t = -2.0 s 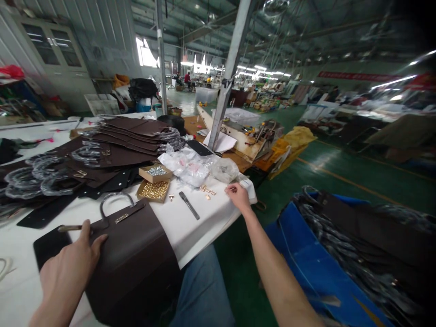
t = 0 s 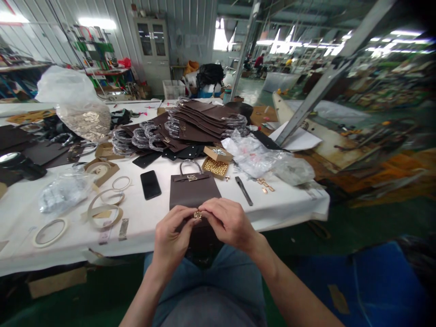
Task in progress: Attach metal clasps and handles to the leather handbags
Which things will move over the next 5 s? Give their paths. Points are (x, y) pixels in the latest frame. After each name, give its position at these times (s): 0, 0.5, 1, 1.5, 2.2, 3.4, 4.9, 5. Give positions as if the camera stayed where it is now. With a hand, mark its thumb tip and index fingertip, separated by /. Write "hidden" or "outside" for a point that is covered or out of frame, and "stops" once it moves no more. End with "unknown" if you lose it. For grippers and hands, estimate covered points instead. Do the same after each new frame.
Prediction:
small gold clasp: (198, 215) (207, 220) (205, 218) (205, 222) (207, 220) (212, 223) hidden hidden
left hand: (197, 217)/(201, 214) (203, 220)/(209, 220) (203, 222)/(206, 220) (205, 225)/(208, 225) (207, 225)/(208, 219) (211, 227)/(214, 227) (183, 181)/(180, 173) (182, 180)/(182, 173)
right hand: (205, 215)/(196, 213) (210, 215)/(208, 219) (212, 219)/(207, 215) (214, 226)/(210, 225) (214, 226)/(210, 219) (217, 227)/(213, 223) (196, 189)/(197, 188) (196, 187)/(197, 187)

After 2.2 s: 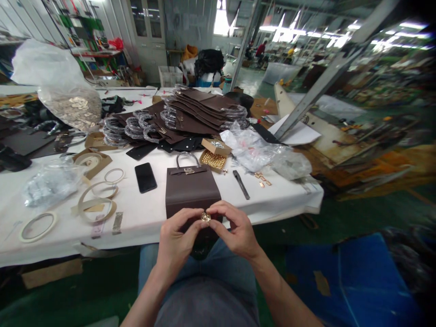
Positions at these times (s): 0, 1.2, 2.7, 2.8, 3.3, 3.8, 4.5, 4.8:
brown leather handbag panel with handle and beige lining: (193, 203) (193, 203) (194, 207) (195, 206) (197, 203) (198, 210) (202, 214) (204, 215)
small gold clasp: (206, 217) (209, 222) hidden hidden (202, 163) (206, 167) (202, 182) (203, 182)
left hand: (205, 221)/(206, 215) (209, 224)/(212, 223) (180, 174)/(177, 166) (179, 173)/(178, 166) (181, 168)/(173, 168) (179, 183)/(179, 181) (184, 187)/(185, 185) (187, 188)/(188, 185)
right hand: (212, 222)/(208, 215) (215, 224)/(211, 219) (193, 182)/(194, 182) (194, 181)/(194, 181) (201, 172)/(200, 165) (208, 171)/(208, 167) (203, 184)/(200, 181) (206, 184)/(201, 179)

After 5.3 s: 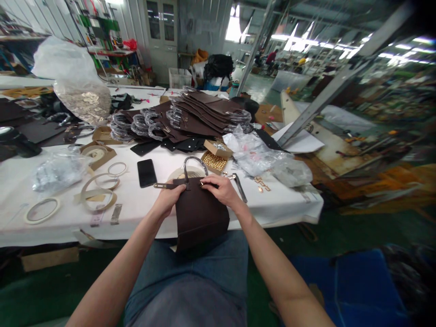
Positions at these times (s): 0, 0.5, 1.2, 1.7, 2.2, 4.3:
brown leather handbag panel with handle and beige lining: (201, 213) (202, 214) (201, 216) (200, 220) (199, 219) (208, 232)
left hand: (187, 185)/(187, 184) (189, 187)/(188, 186) (188, 188)/(187, 188) (186, 190)/(185, 189) (184, 191)/(183, 191) unknown
right hand: (204, 186)/(200, 183) (204, 188)/(198, 190) (200, 191)/(200, 194) (202, 190)/(197, 188) (201, 194)/(198, 196) (218, 212)/(216, 214)

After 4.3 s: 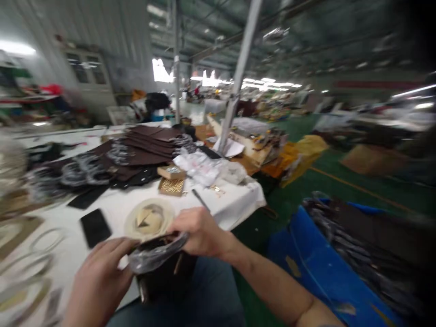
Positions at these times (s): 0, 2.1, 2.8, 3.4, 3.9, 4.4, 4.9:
brown leather handbag panel with handle and beige lining: (163, 268) (140, 258) (129, 306) (146, 272) (139, 237) (157, 249) (153, 249)
right hand: (170, 240)/(168, 243) (114, 304)/(111, 273) (150, 298)/(155, 246) (168, 203)/(165, 186) (156, 190)/(161, 170) (167, 207)/(170, 197) (161, 211)/(163, 202)

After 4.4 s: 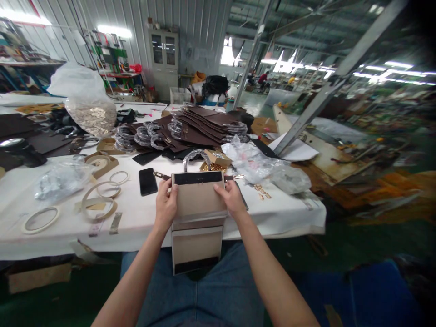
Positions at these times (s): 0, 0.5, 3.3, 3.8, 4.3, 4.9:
brown leather handbag panel with handle and beige lining: (198, 218) (192, 217) (191, 197) (191, 216) (188, 216) (192, 213)
small silver backing plate: hidden hidden hidden hidden (269, 166) (188, 183)
left hand: (177, 186)/(177, 180) (171, 192)/(167, 178) (183, 189)/(180, 185) stops
right hand: (216, 186)/(218, 178) (205, 188)/(208, 181) unknown

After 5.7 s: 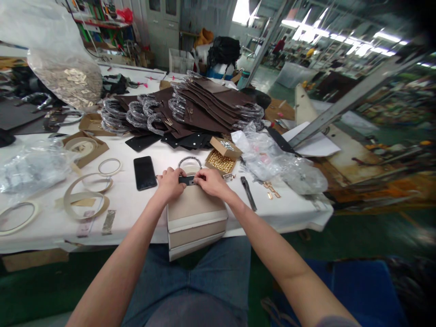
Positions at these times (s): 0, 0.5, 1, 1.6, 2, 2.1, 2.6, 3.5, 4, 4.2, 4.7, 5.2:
flat dark metal tool: (249, 193) (249, 193) (249, 193) (249, 193) (249, 193) (249, 193) (249, 193) (251, 195) (216, 169) (199, 171) (191, 169) (187, 169)
right hand: (195, 179)/(195, 181) (198, 181)/(193, 182) (200, 184)/(192, 187) (201, 185)/(191, 188) (202, 185)/(190, 186) (202, 184)/(191, 184) (203, 183)/(192, 184) (242, 181)/(247, 181) (214, 156)/(213, 160) (199, 153)/(200, 166) (192, 155)/(194, 169) (190, 152)/(194, 168)

